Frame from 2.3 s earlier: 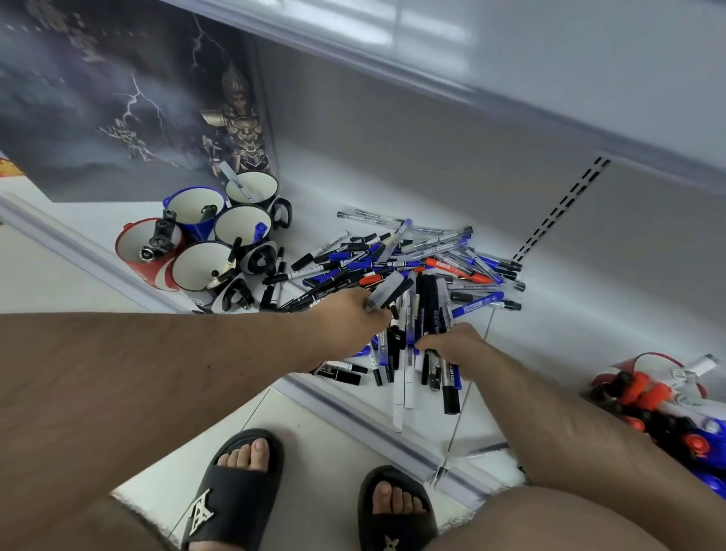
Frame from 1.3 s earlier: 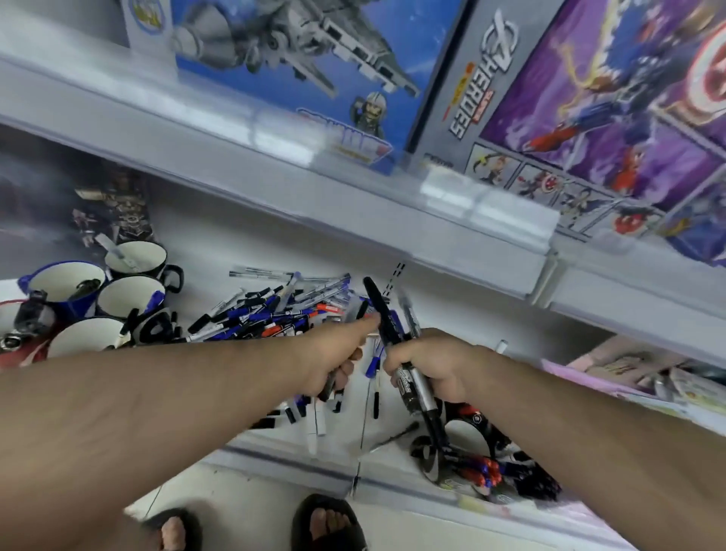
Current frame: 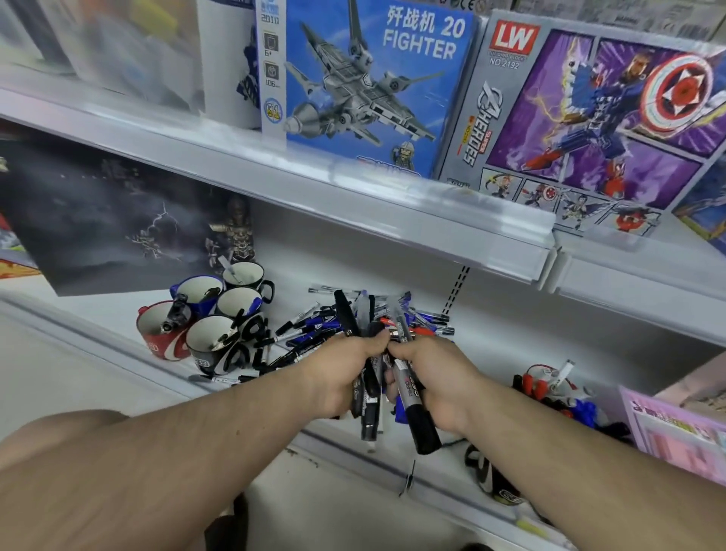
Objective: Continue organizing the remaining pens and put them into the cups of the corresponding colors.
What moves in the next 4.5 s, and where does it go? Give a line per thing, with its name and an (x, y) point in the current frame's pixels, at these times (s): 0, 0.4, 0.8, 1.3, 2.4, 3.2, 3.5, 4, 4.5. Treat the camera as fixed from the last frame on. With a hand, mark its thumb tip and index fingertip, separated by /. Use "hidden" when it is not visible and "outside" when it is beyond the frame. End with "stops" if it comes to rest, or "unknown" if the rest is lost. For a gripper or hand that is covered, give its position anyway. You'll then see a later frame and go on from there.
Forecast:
bunch of black pens: (361, 366) (362, 375) (352, 368) (330, 362) (249, 320) (166, 310) (181, 319) (181, 327) (183, 329)
clear gel pen: (397, 318) (422, 305) (404, 307) (377, 312) (361, 339) (269, 260) (242, 254) (244, 276) (245, 277)
slim blue marker: (400, 407) (394, 377) (387, 350) (363, 357) (280, 314) (187, 297) (202, 307) stops
black marker with silver label: (411, 398) (400, 369) (373, 374) (346, 376) (264, 332) (181, 316) (200, 327) (200, 333) (202, 333)
gray marker with black cap: (371, 411) (367, 426) hidden hidden hidden hidden hidden hidden hidden
glossy black marker: (349, 329) (355, 352) (344, 349) (320, 344) (238, 297) (148, 296) (164, 317) (165, 326) (166, 327)
left hand: (393, 335)/(402, 354) (404, 352)/(406, 361) (383, 372)/(388, 351) (359, 364)/(362, 354) (296, 310)/(267, 291) (194, 302)/(185, 291) (208, 310)/(200, 301) stops
right hand: (385, 351)/(381, 353) (397, 320)/(394, 321) (376, 333)/(374, 331) (356, 335)/(349, 334) (359, 323)/(346, 344) (272, 258)/(273, 254) (252, 248)/(254, 236) (251, 273)/(247, 270) (266, 268)/(265, 265)

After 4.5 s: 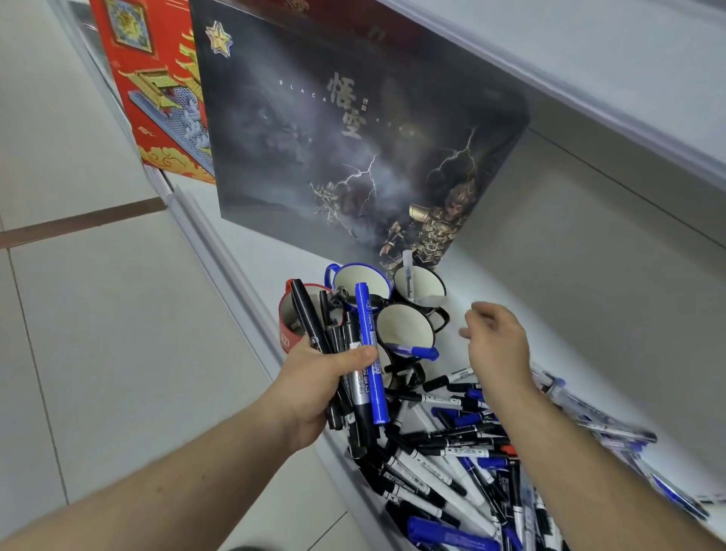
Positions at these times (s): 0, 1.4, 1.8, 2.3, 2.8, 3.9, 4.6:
bunch of black pens: (336, 361) (343, 387) (345, 380) (351, 377) (340, 386) (288, 373) (319, 390)
slim blue marker: (371, 353) (485, 391) (465, 339) (406, 344) stops
black marker with silver label: (357, 381) (373, 394) (375, 390) (382, 394) (378, 394) (334, 293) hidden
gray marker with black cap: hidden hidden hidden hidden (355, 425) (309, 397) (329, 448)
glossy black marker: (316, 347) (319, 365) (321, 364) (330, 365) (323, 370) (271, 363) (312, 374)
black and cream pen: hidden hidden hidden hidden hidden (281, 324) (329, 343)
left hand: (378, 357)/(370, 334) (375, 360)/(388, 359) (376, 360)/(386, 353) (385, 369)/(393, 355) (379, 368)/(394, 356) (326, 372)/(325, 356) (357, 418)/(368, 396)
right hand: (470, 310)/(468, 302) (493, 379)/(560, 359) (496, 347)/(501, 343) (418, 336)/(412, 337) (386, 439)/(391, 416) (330, 293)/(330, 270) (302, 384)/(319, 368)

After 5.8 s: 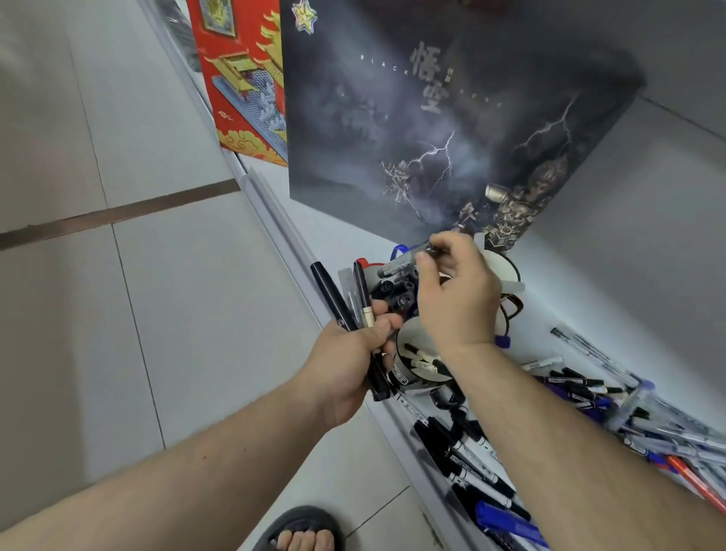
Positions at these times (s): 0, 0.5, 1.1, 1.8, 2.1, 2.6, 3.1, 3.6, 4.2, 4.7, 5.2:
bunch of black pens: (357, 329) (365, 334) (374, 331) (378, 337) (378, 338) (420, 368) (392, 354) (398, 351) (406, 355) hidden hidden
gray marker with black cap: (408, 260) (398, 273) (412, 271) (408, 277) (402, 281) (390, 306) stops
clear gel pen: (351, 295) (359, 300) (369, 299) (376, 304) (377, 304) (434, 342) (547, 319) (574, 296) (498, 285) stops
glossy black marker: (349, 331) (357, 336) (365, 331) (370, 336) (372, 336) (406, 363) (381, 350) (388, 348) (395, 352) (460, 378) (529, 281)
black and cream pen: (368, 312) (375, 320) (384, 319) (391, 325) (392, 326) (441, 362) (402, 345) (407, 342) (418, 349) (429, 359) (400, 349)
left hand: (389, 323)/(391, 306) (394, 330)/(397, 317) (406, 334)/(405, 318) (410, 339)/(412, 321) (410, 341)/(415, 326) (456, 389)/(465, 392) (423, 351)/(438, 344) (427, 347)/(438, 341) (433, 358)/(447, 351) (451, 407)/(457, 403) (403, 336)/(429, 331)
right hand: (422, 255)/(426, 247) (408, 263)/(408, 260) (417, 265)/(420, 260) (407, 269)/(415, 272) (394, 299)/(383, 275) (435, 330)/(436, 324) (595, 326)/(623, 304) (611, 306)/(641, 299) (500, 283)/(499, 266) (445, 356)/(468, 348) (569, 296)/(584, 271)

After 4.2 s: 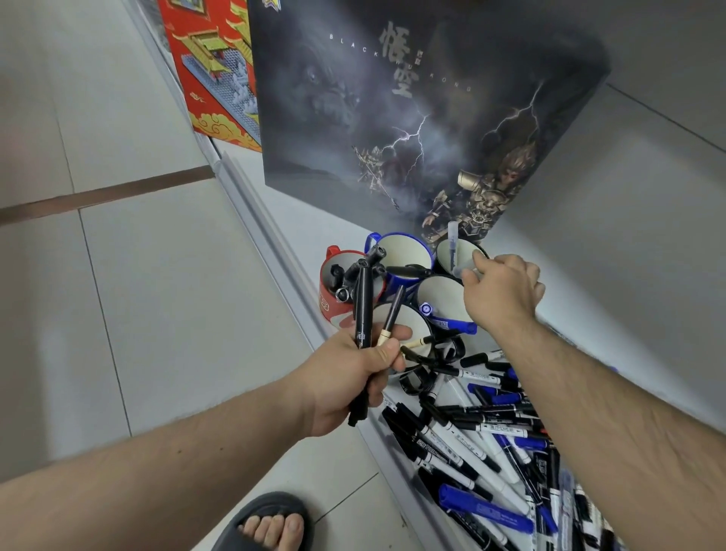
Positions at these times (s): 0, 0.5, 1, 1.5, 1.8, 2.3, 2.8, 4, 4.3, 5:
glossy black marker: (362, 339) (424, 363) (495, 267) (407, 271) stops
black and cream pen: (385, 335) (395, 345) (368, 335) (370, 332) (380, 327) (417, 363) (402, 339) (399, 347) stops
bunch of black and white markers: hidden hidden hidden hidden hidden hidden hidden (471, 472) (471, 472) (443, 454)
thick blue marker: (485, 508) (485, 508) (485, 508) (485, 508) (485, 508) (485, 508) (485, 508) (485, 508) (485, 508) (462, 485)
left hand: (396, 343)/(411, 336) (413, 392)/(418, 387) (368, 322)/(394, 317) (374, 333)/(391, 314) (383, 339)/(404, 313) (417, 377)/(436, 347) (379, 353)/(375, 309) (446, 414)/(473, 387) (466, 455)/(493, 438) (436, 437)/(456, 418)
right hand: (470, 271)/(470, 254) (405, 341)/(429, 333) (529, 281)/(545, 257) (419, 259)/(411, 249) (433, 255)/(428, 240) (445, 345)/(440, 334) (423, 334)/(415, 320) (526, 361)/(521, 349) (516, 550)/(511, 472) (432, 496)/(457, 438)

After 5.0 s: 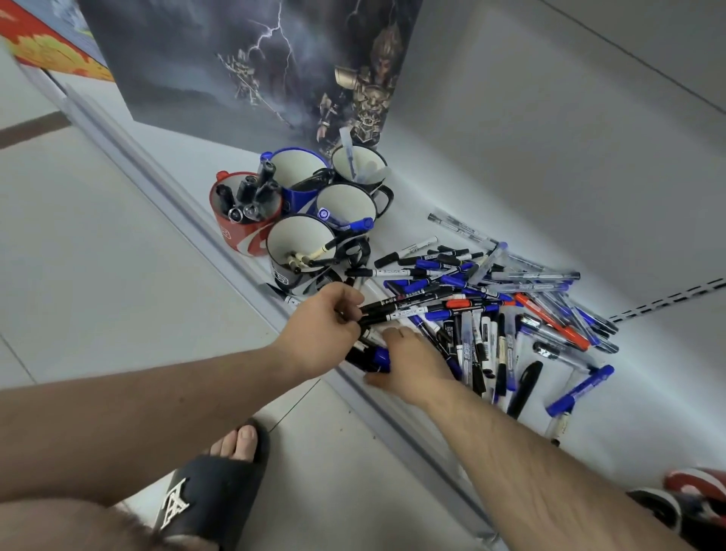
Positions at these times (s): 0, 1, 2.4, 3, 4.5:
bunch of black and white markers: (372, 347) (498, 306) (448, 288) (490, 333) (290, 223)
thick blue marker: (380, 358) (573, 395) outside outside (504, 392)
left hand: (348, 323)/(362, 302) (480, 315)/(458, 297) (429, 168)/(432, 168) (638, 293)/(584, 319) (333, 235)/(337, 205)
right hand: (361, 376)/(379, 328) (507, 381)/(513, 352) outside/(570, 523) (618, 313)/(568, 317) (548, 333)/(541, 304)

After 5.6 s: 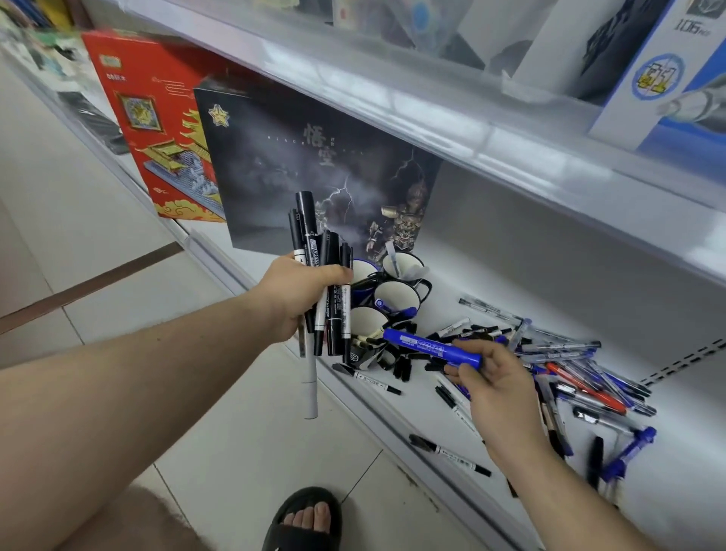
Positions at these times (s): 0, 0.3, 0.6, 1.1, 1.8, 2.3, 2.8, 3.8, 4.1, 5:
bunch of black and white markers: (321, 293) (458, 328) (613, 401) outside outside outside outside outside outside outside
thick blue marker: (432, 348) (568, 388) outside outside outside outside outside stops
white pen with black cap: (346, 307) (480, 350) (639, 427) outside outside outside outside outside hidden hidden
left hand: (354, 282)/(346, 276) (509, 316)/(472, 309) (689, 399)/(630, 373) outside outside outside outside outside outside outside
right hand: (463, 368)/(456, 347) (566, 404)/(564, 377) outside outside outside outside outside outside outside outside

